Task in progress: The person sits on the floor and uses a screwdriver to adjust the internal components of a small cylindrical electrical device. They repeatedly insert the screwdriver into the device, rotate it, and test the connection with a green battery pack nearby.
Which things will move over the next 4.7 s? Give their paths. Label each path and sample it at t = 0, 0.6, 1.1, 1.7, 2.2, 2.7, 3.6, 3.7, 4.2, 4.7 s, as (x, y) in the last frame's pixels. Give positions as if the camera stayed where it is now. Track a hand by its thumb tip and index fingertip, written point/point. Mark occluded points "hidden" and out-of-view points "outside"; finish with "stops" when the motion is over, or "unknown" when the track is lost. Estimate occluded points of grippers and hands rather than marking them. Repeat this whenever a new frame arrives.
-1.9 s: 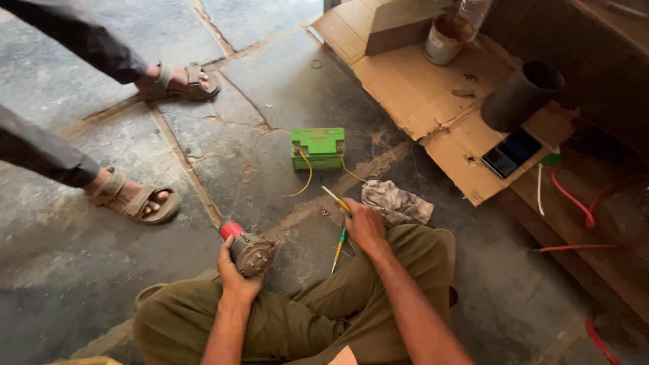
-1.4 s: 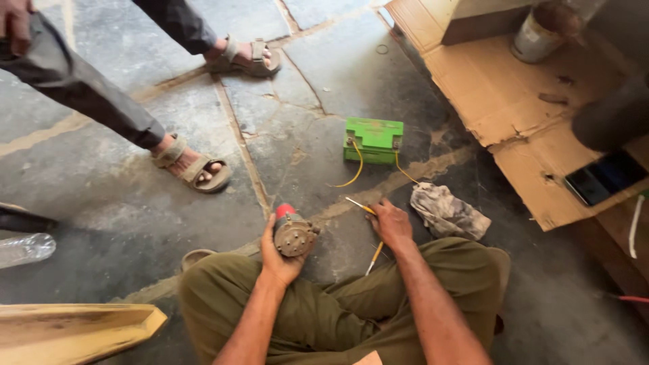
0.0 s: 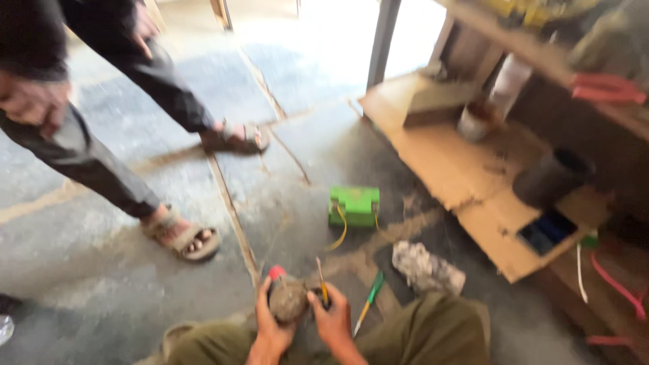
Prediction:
red and metal cylindrical device: (284, 294) (282, 289) (283, 284) (282, 286) (284, 289) (275, 288) (277, 286) (277, 285) (281, 279) (280, 281)
yellow screwdriver with black handle: (324, 291) (321, 293) (327, 286) (323, 292) (324, 297) (321, 317) (311, 320) (311, 320) (326, 328) (330, 319)
left hand: (266, 281)/(288, 278) (269, 286)/(291, 279) (276, 291)/(289, 282) (277, 282)/(283, 280) (281, 283)/(292, 283) (264, 278)/(280, 275) (265, 277)/(278, 276) (267, 277)/(277, 276) (276, 273)/(284, 274) (277, 274)/(279, 273)
right hand: (310, 294)/(315, 287) (310, 298)/(317, 291) (318, 289)/(324, 291) (316, 295)/(321, 297) (314, 297)/(322, 300) (321, 335)/(321, 306) (320, 342)/(314, 316) (321, 345)/(314, 318) (334, 340)/(333, 325) (336, 338)/(341, 321)

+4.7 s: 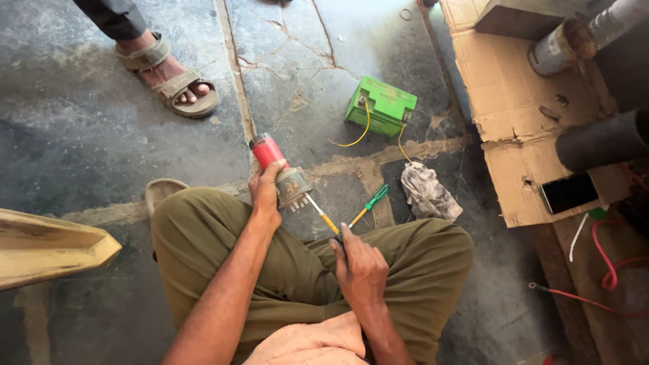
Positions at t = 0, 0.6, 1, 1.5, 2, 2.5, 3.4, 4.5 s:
right hand: (333, 244)/(342, 229) (332, 240)/(337, 241) (331, 242)/(338, 242) (332, 241)/(336, 245) (334, 238)/(336, 241) (333, 240)/(333, 241) (331, 238)/(338, 235) (326, 240)/(322, 220)

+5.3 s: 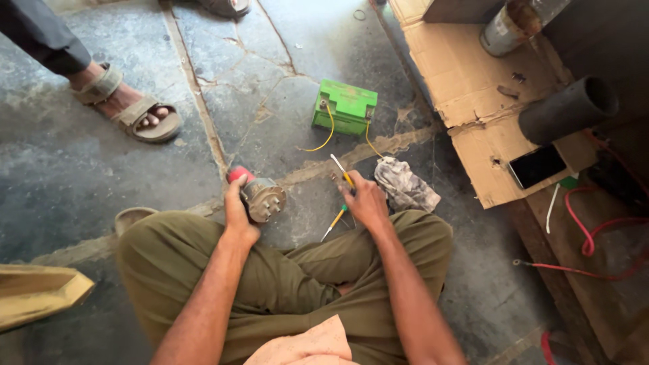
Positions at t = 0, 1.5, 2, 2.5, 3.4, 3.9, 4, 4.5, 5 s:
red and metal cylindrical device: (256, 194) (258, 189) (253, 189) (250, 194) (272, 186) (263, 193) (260, 194) (257, 189) (263, 189)
yellow screwdriver with black handle: (349, 180) (302, 208) (281, 217) (288, 220) (302, 218) (310, 215) (307, 216) (302, 219) (296, 223)
left hand: (244, 178)/(260, 180) (236, 170)/(258, 174) (233, 172)/(250, 175) (229, 184)/(258, 177) (260, 177)/(283, 183) (258, 181)/(274, 185) (256, 180)/(270, 183) (255, 176)/(268, 181) (264, 181)/(270, 178)
right hand: (342, 190)/(348, 181) (289, 207)/(297, 206) (272, 215)/(279, 213) (273, 217)/(282, 207) (308, 215)/(301, 201) (297, 208)/(305, 206) (291, 211)/(302, 208) (279, 214)/(288, 207) (288, 217)/(292, 212)

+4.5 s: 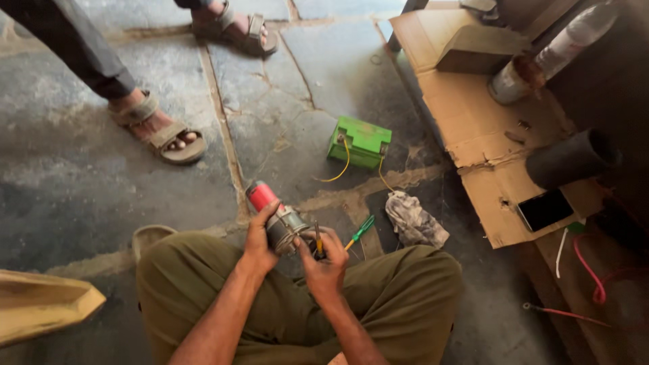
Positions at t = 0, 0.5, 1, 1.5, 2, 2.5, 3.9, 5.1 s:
red and metal cylindrical device: (275, 214) (280, 214) (279, 216) (278, 222) (270, 221) (271, 222) (266, 181) (267, 176)
yellow screwdriver with black handle: (319, 245) (313, 249) (314, 248) (318, 241) (308, 261) (304, 264) (317, 223) (313, 220)
left hand: (274, 201)/(285, 207) (282, 206)/(288, 204) (280, 207)/(287, 208) (275, 206)/(283, 212) (260, 205)/(272, 210) (261, 206)/(273, 211) (280, 173)/(248, 168) (284, 171)/(247, 167)
right hand: (298, 240)/(307, 233) (305, 243)/(310, 238) (297, 247)/(309, 239) (304, 245)/(312, 238) (316, 286)/(316, 259) (312, 286)/(311, 260) (327, 230)/(321, 226) (317, 231)/(315, 226)

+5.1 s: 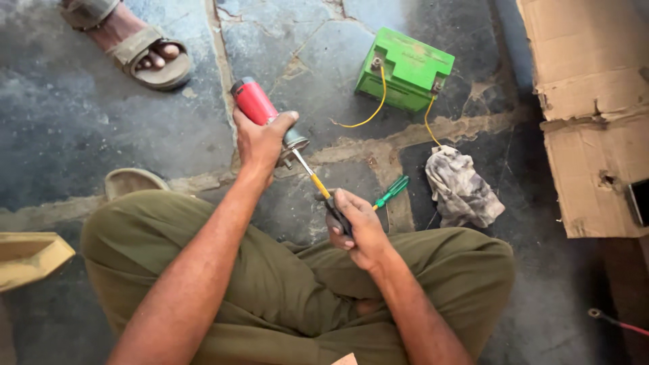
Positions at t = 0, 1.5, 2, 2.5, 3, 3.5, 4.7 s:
left hand: (291, 114)/(245, 102) (285, 114)/(240, 104) (284, 115)/(243, 104) (286, 115)/(245, 103) (287, 115)/(249, 103) (287, 116)/(252, 101) (292, 119)/(265, 105)
right hand: (322, 200)/(323, 193) (329, 196)/(334, 182) (326, 200)/(331, 184) (323, 204)/(331, 186) (321, 205)/(331, 189) (323, 203)/(327, 186) (323, 205)/(318, 183)

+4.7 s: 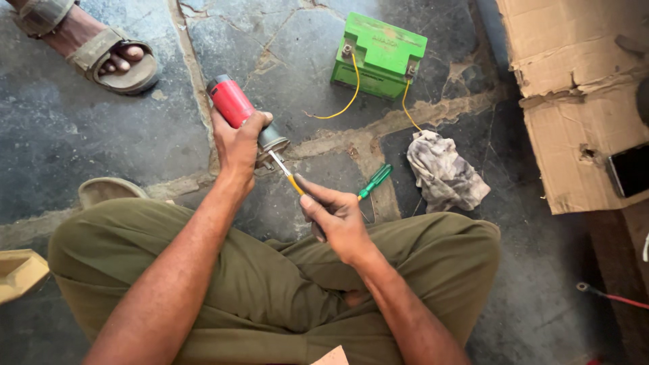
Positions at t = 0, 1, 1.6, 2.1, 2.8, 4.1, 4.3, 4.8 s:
red and metal cylindrical device: (246, 118) (241, 116) (285, 140) (302, 144) (300, 141) (288, 137) (297, 144) (299, 142)
yellow screwdriver with black handle: (295, 185) (298, 181) (313, 174) (316, 193) (314, 197) (336, 142) (335, 146) (331, 157)
left hand: (265, 115)/(237, 102) (261, 112)/(223, 96) (302, 148)/(287, 119) (314, 148)/(314, 123) (331, 153)/(308, 117) (307, 161)/(301, 130) (310, 165)/(306, 132) (314, 167)/(309, 132)
right hand: (304, 202)/(297, 179) (305, 196)/(302, 186) (322, 182)/(335, 163) (318, 186)/(331, 167) (307, 204)/(317, 182) (390, 135)/(394, 123) (333, 155)/(338, 137) (329, 157)/(332, 143)

